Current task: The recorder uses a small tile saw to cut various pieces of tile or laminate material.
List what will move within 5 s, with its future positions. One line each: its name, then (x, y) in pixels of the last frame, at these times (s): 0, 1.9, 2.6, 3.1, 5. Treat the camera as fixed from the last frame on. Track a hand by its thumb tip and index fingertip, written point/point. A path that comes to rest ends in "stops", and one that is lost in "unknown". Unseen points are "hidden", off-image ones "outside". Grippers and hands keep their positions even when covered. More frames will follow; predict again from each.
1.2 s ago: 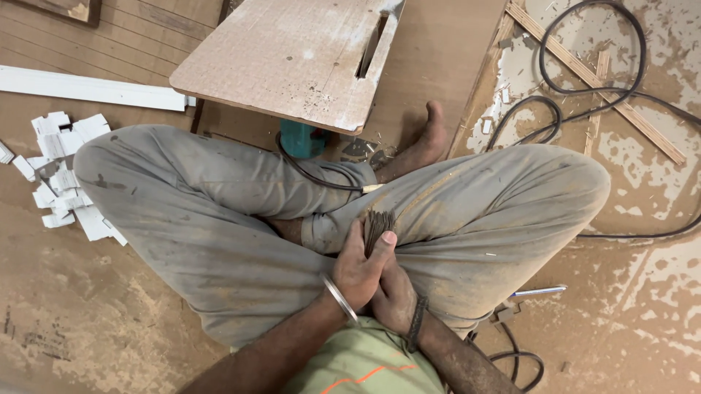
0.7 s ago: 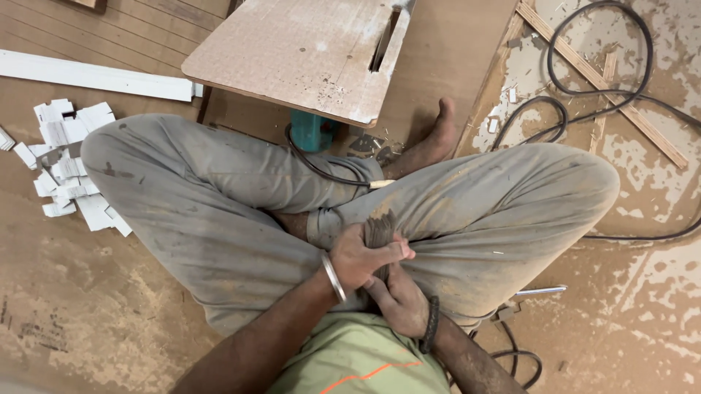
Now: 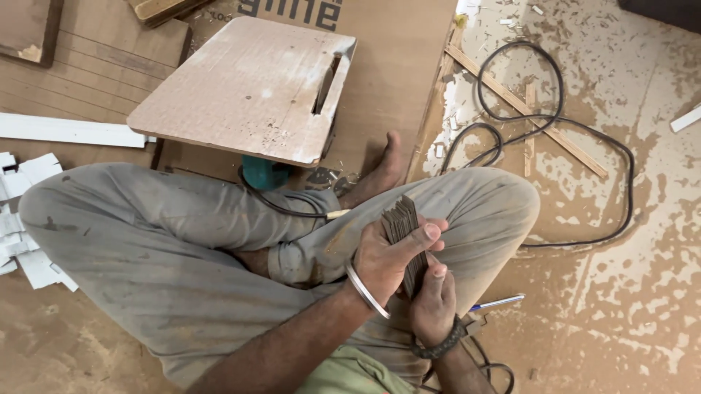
stack of laminate strips: (406, 243) (433, 255) (407, 324) (412, 305) (400, 281)
left hand: (432, 230)/(431, 234) (428, 292)/(435, 281) (405, 353)/(418, 294) (406, 349)/(427, 310) (372, 308)/(377, 294)

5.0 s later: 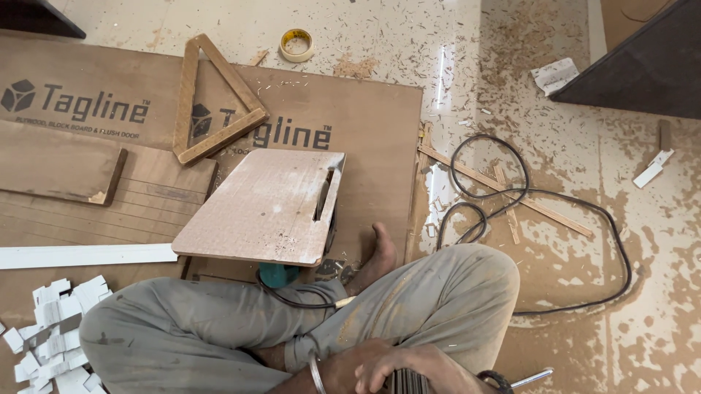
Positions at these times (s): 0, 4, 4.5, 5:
stack of laminate strips: (407, 382) (393, 176) (389, 183) (383, 172)
right hand: (403, 385)/(380, 385) (368, 163)/(376, 162) (368, 181)/(374, 180) (367, 171)/(373, 170)

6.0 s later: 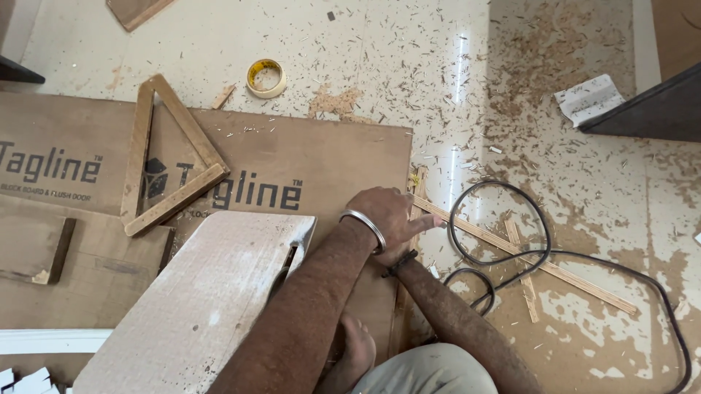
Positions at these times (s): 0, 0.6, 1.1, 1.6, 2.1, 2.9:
left hand: (441, 223)/(400, 216) (429, 130)/(414, 152) outside outside outside outside
right hand: (363, 235)/(364, 216) (373, 219)/(380, 208) outside outside outside outside

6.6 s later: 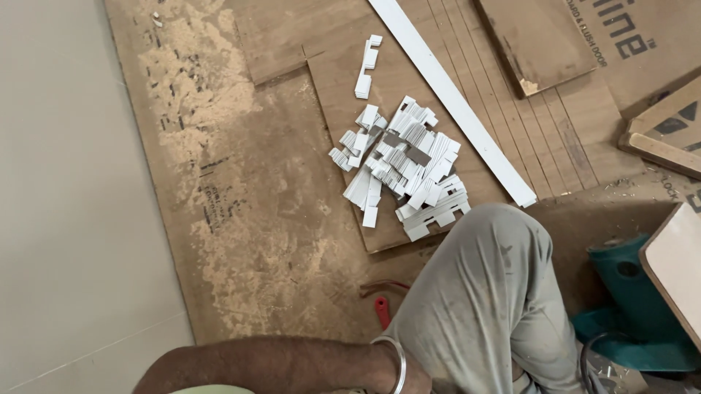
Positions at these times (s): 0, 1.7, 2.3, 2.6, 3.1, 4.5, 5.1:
stack of laminate strips: hidden (423, 393) outside outside outside outside outside
notched white laminate piece: (436, 218) hidden hidden (392, 235) outside outside outside

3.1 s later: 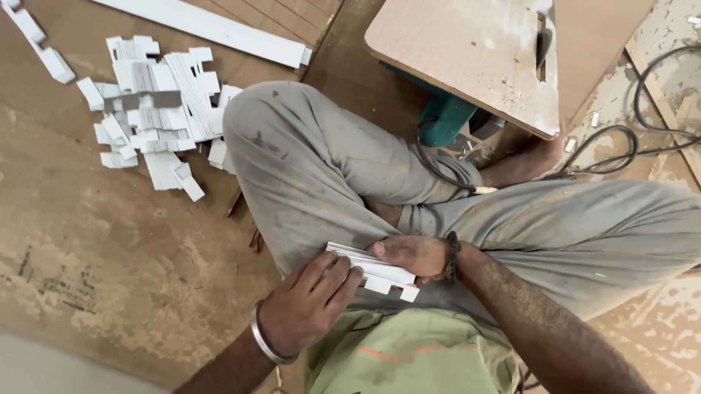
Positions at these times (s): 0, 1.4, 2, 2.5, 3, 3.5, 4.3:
stack of laminate strips: (370, 265) (372, 270) (369, 277) (374, 283) (437, 287) (442, 289) (432, 283)
notched white laminate piece: (386, 286) (374, 276) (370, 282) hidden hidden hidden hidden
left hand: (344, 298)/(355, 268) (341, 291)/(352, 255) (340, 284)/(350, 252) (357, 287)/(365, 256) (412, 278)/(412, 270) (408, 279)/(410, 271) (407, 274)/(405, 270)
right hand: (374, 250)/(387, 278) (383, 293)/(366, 282) (385, 297)/(376, 289) (389, 307)/(383, 274) (447, 312)/(443, 272) (465, 284)/(468, 266) (461, 267)/(455, 284)

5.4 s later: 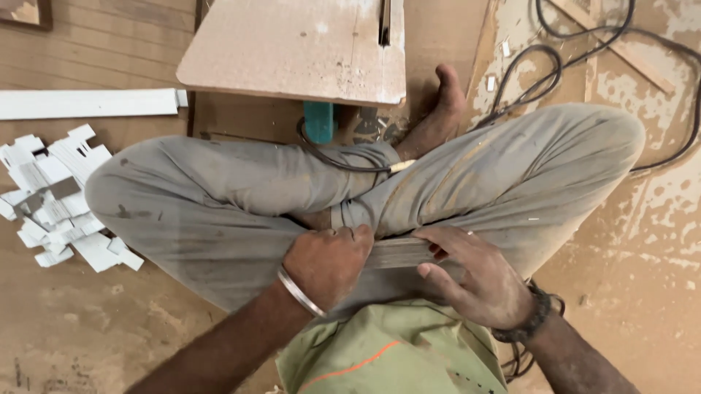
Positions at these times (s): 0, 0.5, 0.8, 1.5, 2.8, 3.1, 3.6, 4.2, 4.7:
stack of laminate strips: (394, 253) (390, 257) (390, 256) (390, 250) outside outside outside outside outside
left hand: (353, 255)/(356, 239) (362, 260)/(361, 253) (362, 259)/(361, 248) (364, 251)/(361, 247) outside outside outside outside outside
right hand: (423, 273)/(422, 233) (411, 239)/(401, 247) (410, 235)/(398, 245) (410, 229)/(401, 240) outside outside outside outside outside

